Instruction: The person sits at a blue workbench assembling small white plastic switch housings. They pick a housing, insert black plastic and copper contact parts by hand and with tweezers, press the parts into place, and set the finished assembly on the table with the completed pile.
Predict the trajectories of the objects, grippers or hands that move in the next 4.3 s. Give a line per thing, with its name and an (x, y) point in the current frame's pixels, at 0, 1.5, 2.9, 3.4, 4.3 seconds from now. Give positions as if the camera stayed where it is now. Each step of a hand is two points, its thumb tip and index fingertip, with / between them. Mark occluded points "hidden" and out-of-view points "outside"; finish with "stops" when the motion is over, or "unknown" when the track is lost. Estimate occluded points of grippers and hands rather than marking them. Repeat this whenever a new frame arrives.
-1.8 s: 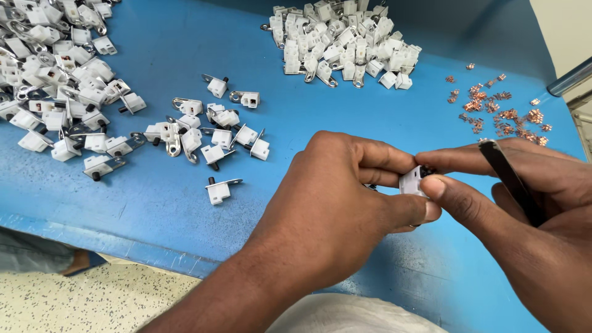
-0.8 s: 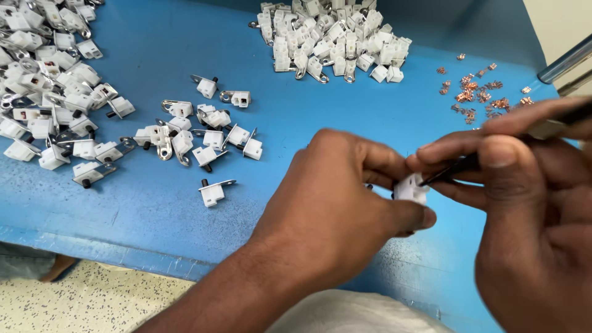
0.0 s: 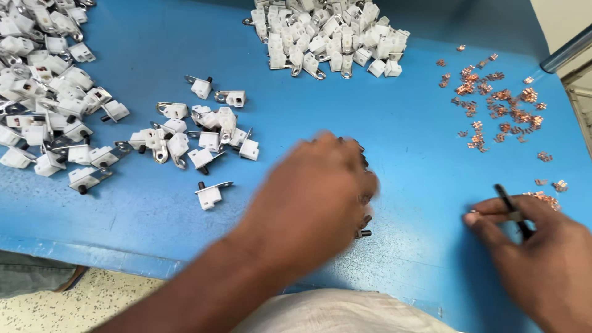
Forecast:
black tweezers: (514, 213) (544, 213) (507, 192) (506, 189) (519, 171)
white switch housing: hidden hidden (298, 45) (308, 52) (401, 193)
black plastic plunger: hidden (434, 185) hidden hidden (423, 172)
left hand: (360, 209)/(364, 194) (412, 176)/(424, 187) (300, 66)/(293, 45) (310, 64)/(305, 46) (429, 226)/(408, 194)
right hand: (476, 222)/(489, 218) (474, 213)/(477, 205) (463, 199)/(481, 198) (466, 194)/(485, 196) (445, 193)/(447, 169)

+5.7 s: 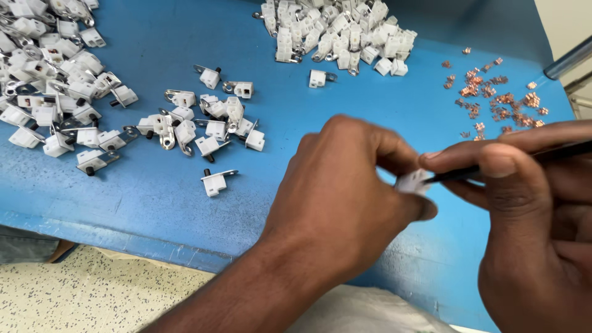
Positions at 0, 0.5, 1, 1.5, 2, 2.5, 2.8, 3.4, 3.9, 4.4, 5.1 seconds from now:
black tweezers: (509, 163) (448, 203) (528, 215) (578, 217) (524, 203) (511, 188) (482, 204) (568, 150) (551, 118) (530, 166) (503, 132)
white switch housing: (412, 183) (254, 112) (261, 99) stops
white switch housing: (318, 79) (318, 79) (318, 79) (318, 79) (318, 79) (318, 79) (322, 78) (405, 119) (422, 124) (425, 132) (425, 165)
black plastic plunger: hidden (413, 209) (432, 201) (469, 186) (471, 184) (448, 191) (441, 194) (465, 145) (445, 111) (425, 127) hidden
small copper contact: hidden hidden hidden hidden (479, 188) hidden hidden hidden (452, 110) hidden hidden
left hand: (428, 219)/(420, 185) (257, 131)/(262, 102) (416, 201)/(405, 208) (451, 181)/(458, 188) (453, 180)/(444, 179) (417, 184)/(397, 190) (325, 91)/(331, 67) (423, 141)/(412, 115) (428, 136)/(434, 118) (432, 155)/(419, 140) (445, 186)/(434, 171)
right hand: (527, 131)/(493, 139) (423, 218)/(431, 209) (477, 230)/(482, 214) (513, 224)/(510, 220) (498, 167)/(468, 179) (447, 194)/(448, 185) (442, 207)/(458, 199) (484, 140)/(481, 147) (441, 117)/(452, 112) (534, 132)/(510, 136) (574, 94)/(477, 136)

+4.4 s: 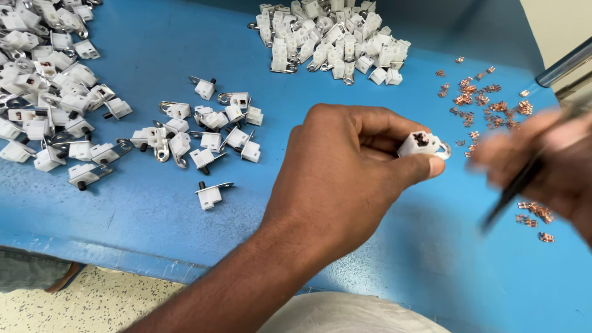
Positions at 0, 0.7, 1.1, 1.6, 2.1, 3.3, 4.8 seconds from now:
black tweezers: (525, 174) (499, 145) (522, 153) (476, 168) (477, 146) (563, 181) (493, 200)
white switch housing: (421, 145) (422, 178) (268, 127) (247, 118) stops
black plastic plunger: hidden hidden hidden hidden hidden (435, 179) (445, 202)
left hand: (428, 167)/(415, 152) (442, 198)/(431, 182) (271, 145)/(261, 130) (362, 204)/(354, 201) (359, 206)/(358, 211) (431, 181)/(430, 186) (328, 94)/(323, 78)
right hand: (528, 141)/(504, 144) (568, 110)/(472, 149) (493, 152)/(497, 154) (449, 184)/(461, 182) (446, 160)/(455, 158) (474, 179)/(466, 178) (450, 208)/(471, 199)

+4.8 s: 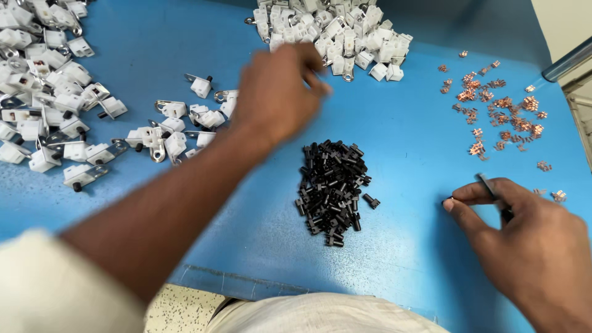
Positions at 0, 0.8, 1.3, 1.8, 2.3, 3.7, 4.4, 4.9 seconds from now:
black tweezers: (496, 199) (589, 132) (579, 161) (567, 127) outside (530, 202) (555, 203) (521, 190)
white switch housing: hidden (402, 132) (418, 147) (437, 178) (486, 199) (255, 173) stops
black plastic plunger: (447, 200) (449, 118) (427, 138) (442, 171) hidden hidden hidden hidden
black plastic plunger: hidden hidden hidden hidden hidden hidden (441, 189) (435, 205)
small copper contact: hidden hidden hidden hidden hidden hidden (454, 189) (442, 202)
left hand: (327, 91)/(323, 74) (411, 139)/(398, 128) (434, 161)/(419, 148) (456, 195)/(439, 181) (502, 212)/(492, 189) (351, 205)/(349, 186) (438, 199)/(439, 172) (434, 215)/(424, 179)
right hand: (452, 206)/(473, 197) (470, 119)/(481, 115) (491, 146)/(481, 138) (581, 142)/(559, 110) outside/(559, 171) (490, 222)/(494, 209) (473, 209)/(475, 192) (458, 213)/(454, 202)

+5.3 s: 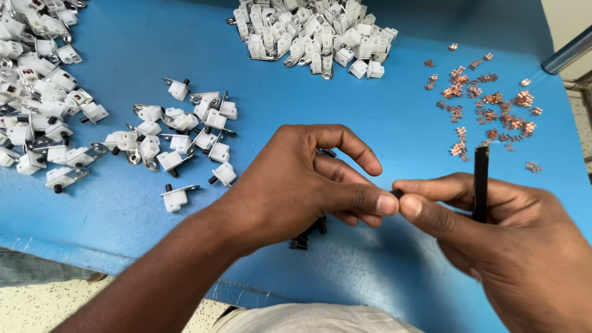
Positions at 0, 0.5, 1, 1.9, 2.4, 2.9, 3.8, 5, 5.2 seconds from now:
black tweezers: (481, 187) (426, 181) (421, 187) (499, 152) (505, 170) (506, 134) (498, 202) (459, 170) (432, 191)
white switch housing: hidden hidden (368, 53) (372, 168) (372, 164) (390, 176) (199, 148) stops
black plastic plunger: hidden hidden hidden hidden hidden hidden hidden (391, 207) (384, 236)
small copper contact: (403, 193) (396, 182) (394, 184) (410, 139) hidden hidden hidden hidden hidden
left hand: (392, 200)/(377, 173) (367, 81)/(364, 70) (374, 66)/(364, 41) (393, 169)/(383, 147) (386, 172)/(381, 155) (412, 185)/(406, 169) (295, 180)/(293, 164) (382, 216)/(392, 171) (374, 247)/(392, 202)
right hand: (422, 210)/(420, 202) (393, 190)/(404, 184) (394, 196)/(407, 191) (419, 156)/(424, 143) (513, 137)/(484, 143) (514, 88)/(447, 109) (472, 223)/(483, 227) (422, 201)/(423, 196) (404, 222)/(410, 224)

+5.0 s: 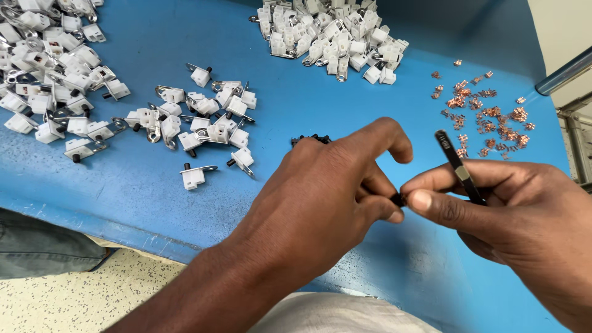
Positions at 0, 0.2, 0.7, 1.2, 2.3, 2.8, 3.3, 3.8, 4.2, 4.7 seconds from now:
black tweezers: (462, 171) (435, 189) (463, 181) (444, 194) (497, 171) (535, 180) (533, 186) (493, 185) (409, 188) (551, 240)
white switch housing: hidden hidden hidden (404, 61) (401, 181) (429, 188) (438, 238) (399, 212) (345, 204) (233, 104)
black plastic plunger: (399, 199) (391, 227) (411, 193) (407, 201) hidden (446, 185) (453, 233) (416, 209) hidden hidden
left hand: (395, 202)/(407, 162) (385, 231)/(404, 191) (365, 160)/(370, 152) (404, 73)/(399, 58) (421, 187)/(404, 182) (450, 200)/(430, 186) (454, 258)/(434, 247) (414, 237)/(399, 225) (350, 227)/(353, 211) (227, 117)/(235, 100)
right hand: (426, 197)/(426, 195) (408, 216)/(412, 220) (418, 196)/(423, 198) (416, 204)/(422, 208) (431, 179)/(443, 176) (470, 185)/(478, 167) (581, 140)/(535, 151) (543, 126)/(497, 137) (348, 161)/(385, 168) (505, 240)/(520, 241)

